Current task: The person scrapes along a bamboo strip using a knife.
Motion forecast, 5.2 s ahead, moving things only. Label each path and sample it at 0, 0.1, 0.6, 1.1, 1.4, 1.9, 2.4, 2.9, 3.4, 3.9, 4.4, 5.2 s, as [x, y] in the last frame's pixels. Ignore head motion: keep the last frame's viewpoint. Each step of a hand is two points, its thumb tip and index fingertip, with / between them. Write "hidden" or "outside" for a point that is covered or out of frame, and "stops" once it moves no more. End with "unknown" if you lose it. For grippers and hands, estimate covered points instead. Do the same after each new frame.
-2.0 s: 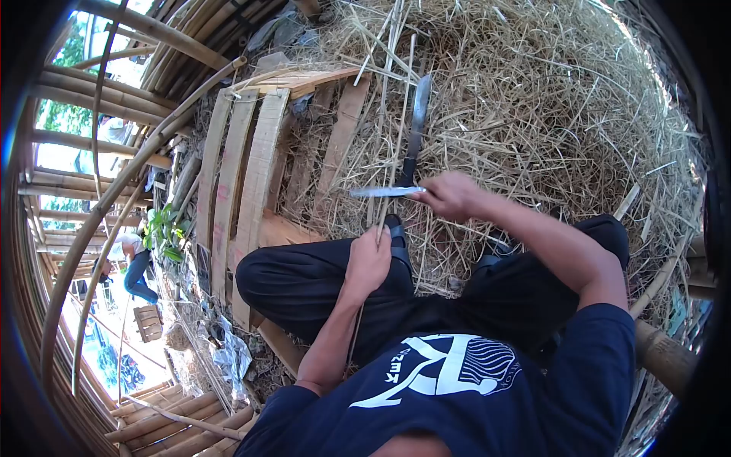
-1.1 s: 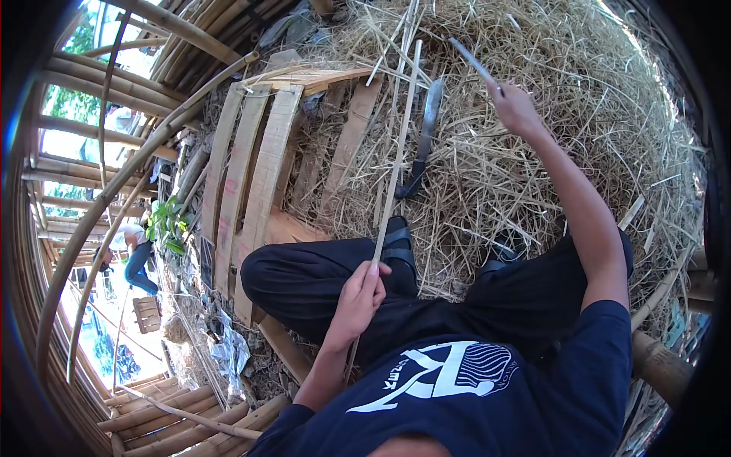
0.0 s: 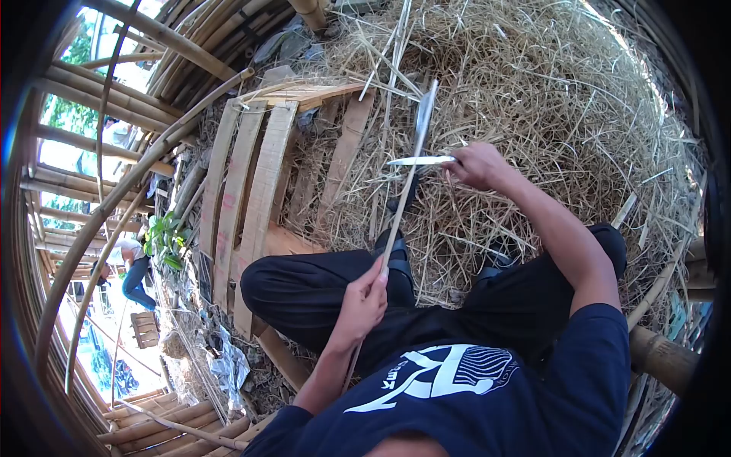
small knife with black handle: [434, 160] [464, 118] [486, 102] [486, 93] [478, 100] [444, 167] [447, 180] [515, 76] [444, 180] [545, 70] [425, 184] [418, 180]
long thin bamboo strip: [396, 226] [404, 239] [401, 245] [420, 239] [425, 226] [421, 222] [418, 230] [388, 236] [406, 236] [371, 240] [389, 237] [380, 239]
left hand: [387, 277]/[390, 257] [388, 300]/[394, 279] [383, 319]/[383, 292] [401, 297]/[397, 270] [431, 248]/[420, 218] [417, 227]/[422, 216] [416, 234]/[430, 234] [382, 254]/[394, 250] [402, 243]/[415, 242] [362, 266]/[374, 264] [386, 247]/[383, 236] [374, 256]/[371, 243]
right hand: [445, 164]/[457, 166] [475, 127]/[489, 141] [477, 98]/[484, 127] [464, 100]/[477, 115] [456, 106]/[470, 125] [461, 177]/[478, 181] [462, 186]/[474, 185] [524, 93]/[526, 109] [457, 181]/[470, 182] [550, 83]/[559, 105] [439, 189]/[458, 194] [436, 185]/[451, 191]

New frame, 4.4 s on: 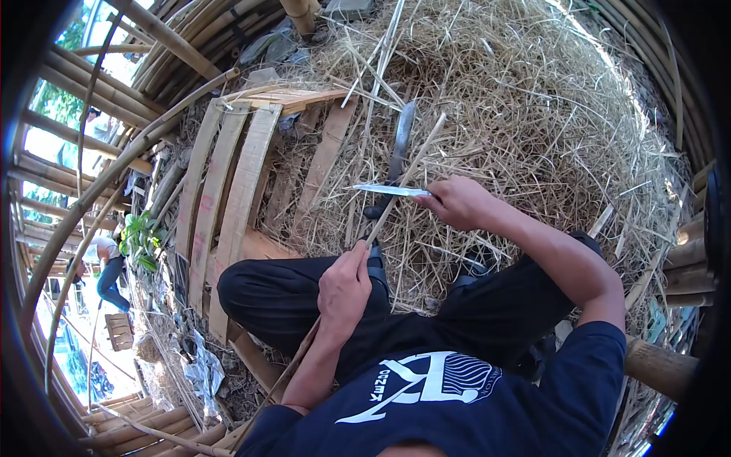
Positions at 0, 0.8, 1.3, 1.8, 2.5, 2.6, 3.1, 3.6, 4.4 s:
small knife with black handle: [404, 192] [398, 189] [521, 102] [413, 188] [400, 178] [426, 146] [405, 158] [497, 110] [462, 106]
long thin bamboo strip: [368, 243] [359, 246] [345, 264] [370, 253] [361, 245] [366, 254] [364, 227] [361, 249] [383, 246]
left hand: [365, 253]/[362, 242] [353, 262]/[350, 249] [339, 285]/[333, 273] [365, 267]/[360, 256] [358, 258]/[361, 251] [362, 265]/[365, 257] [359, 241]/[360, 232] [350, 264]/[353, 256] [368, 264]/[373, 251]
right hand: [419, 198]/[437, 203] [415, 194]/[430, 200] [518, 105]/[523, 122] [427, 190]/[442, 193] [416, 184]/[429, 189] [445, 159]/[452, 168] [421, 170]/[429, 178] [500, 116]/[508, 133] [442, 112]/[455, 129]

